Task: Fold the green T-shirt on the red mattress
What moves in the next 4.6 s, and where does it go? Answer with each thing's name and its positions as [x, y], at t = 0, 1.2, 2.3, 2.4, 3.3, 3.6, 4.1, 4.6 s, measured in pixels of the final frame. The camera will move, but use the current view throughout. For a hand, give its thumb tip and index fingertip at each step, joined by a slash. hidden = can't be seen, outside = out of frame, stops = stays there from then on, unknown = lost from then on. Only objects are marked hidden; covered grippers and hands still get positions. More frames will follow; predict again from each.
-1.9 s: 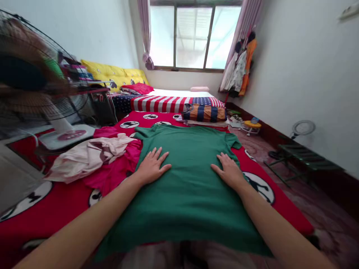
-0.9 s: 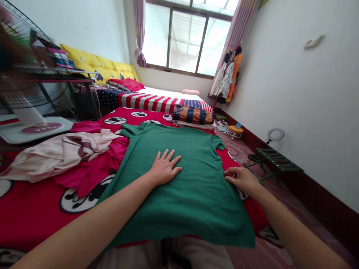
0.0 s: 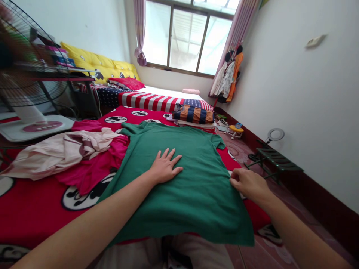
green T-shirt: [179, 183] [178, 171] [178, 171] [178, 171] [173, 163] [172, 161] [173, 166] [174, 170]
right hand: [234, 178]/[233, 181] [193, 160]/[200, 152] [183, 144]/[186, 138] [191, 141]/[198, 138] [176, 138]/[179, 133] unknown

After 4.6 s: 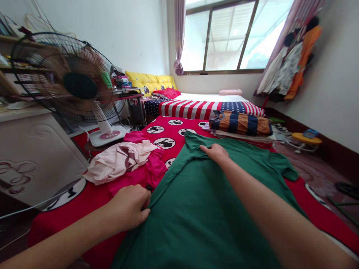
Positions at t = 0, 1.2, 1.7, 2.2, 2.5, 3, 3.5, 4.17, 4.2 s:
green T-shirt: [213, 200] [223, 189] [222, 180] [223, 171] [227, 173] [225, 173] [225, 177] [231, 188] [232, 189]
left hand: [148, 209]/[145, 211] [211, 158]/[204, 145] [213, 162]/[208, 151] stops
right hand: [203, 147]/[209, 151] [227, 150]/[228, 140] [226, 142]/[223, 138] [201, 134]/[203, 136] [208, 137]/[208, 137] [200, 131]/[202, 132] [199, 132]/[201, 132] [228, 141]/[231, 144] [228, 142]/[231, 145]

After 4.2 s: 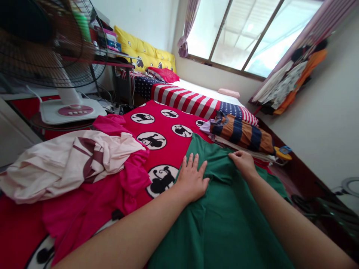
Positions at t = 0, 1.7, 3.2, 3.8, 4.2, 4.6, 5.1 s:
green T-shirt: [222, 209] [223, 223] [219, 230] [206, 228] [206, 214] [213, 202] [214, 200]
left hand: [210, 178]/[206, 162] [215, 179]/[210, 165] [224, 165]/[226, 165] [216, 151]/[219, 150] [215, 154]/[212, 150] [211, 164]/[219, 156] [209, 161]/[216, 152]
right hand: [228, 154]/[230, 157] [264, 171]/[263, 168] unknown

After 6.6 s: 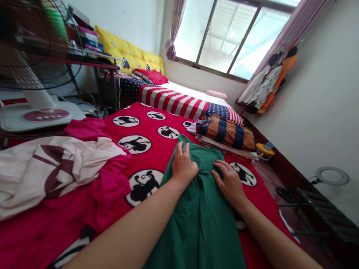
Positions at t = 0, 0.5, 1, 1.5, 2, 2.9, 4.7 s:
green T-shirt: [199, 203] [200, 204] [198, 202] [198, 203] [198, 207] [187, 244] [203, 182]
left hand: [191, 162]/[189, 144] [205, 171]/[194, 153] [206, 173]/[194, 153] [206, 173]/[194, 153] [204, 170]/[193, 152] [191, 159]/[193, 148] [191, 166]/[184, 166]
right hand: [215, 169]/[214, 162] [228, 162]/[223, 157] [221, 157]/[219, 156] [227, 158]/[226, 157] [206, 163]/[208, 155] [215, 231]/[207, 212] [228, 174]/[223, 181]

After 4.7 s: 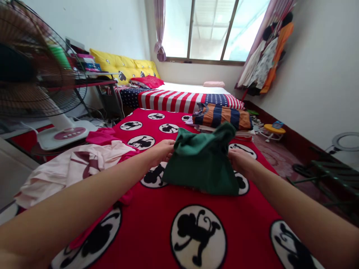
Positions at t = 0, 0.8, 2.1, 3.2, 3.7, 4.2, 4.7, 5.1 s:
green T-shirt: [201, 163] [198, 186] [198, 202] [202, 205] [205, 203] [198, 201] stops
left hand: [186, 150]/[182, 153] [170, 205]/[177, 187] [197, 175]/[190, 165] [206, 177]/[213, 170] [206, 171]/[206, 148] [177, 155]/[173, 146] [179, 152]/[182, 144] [196, 171]/[194, 155]
right hand: [221, 153]/[219, 160] [244, 226]/[230, 196] [201, 159]/[203, 161] [228, 167]/[234, 169] [224, 164]/[224, 158] [224, 160]/[227, 154] [226, 157]/[226, 150] [209, 164]/[210, 154]

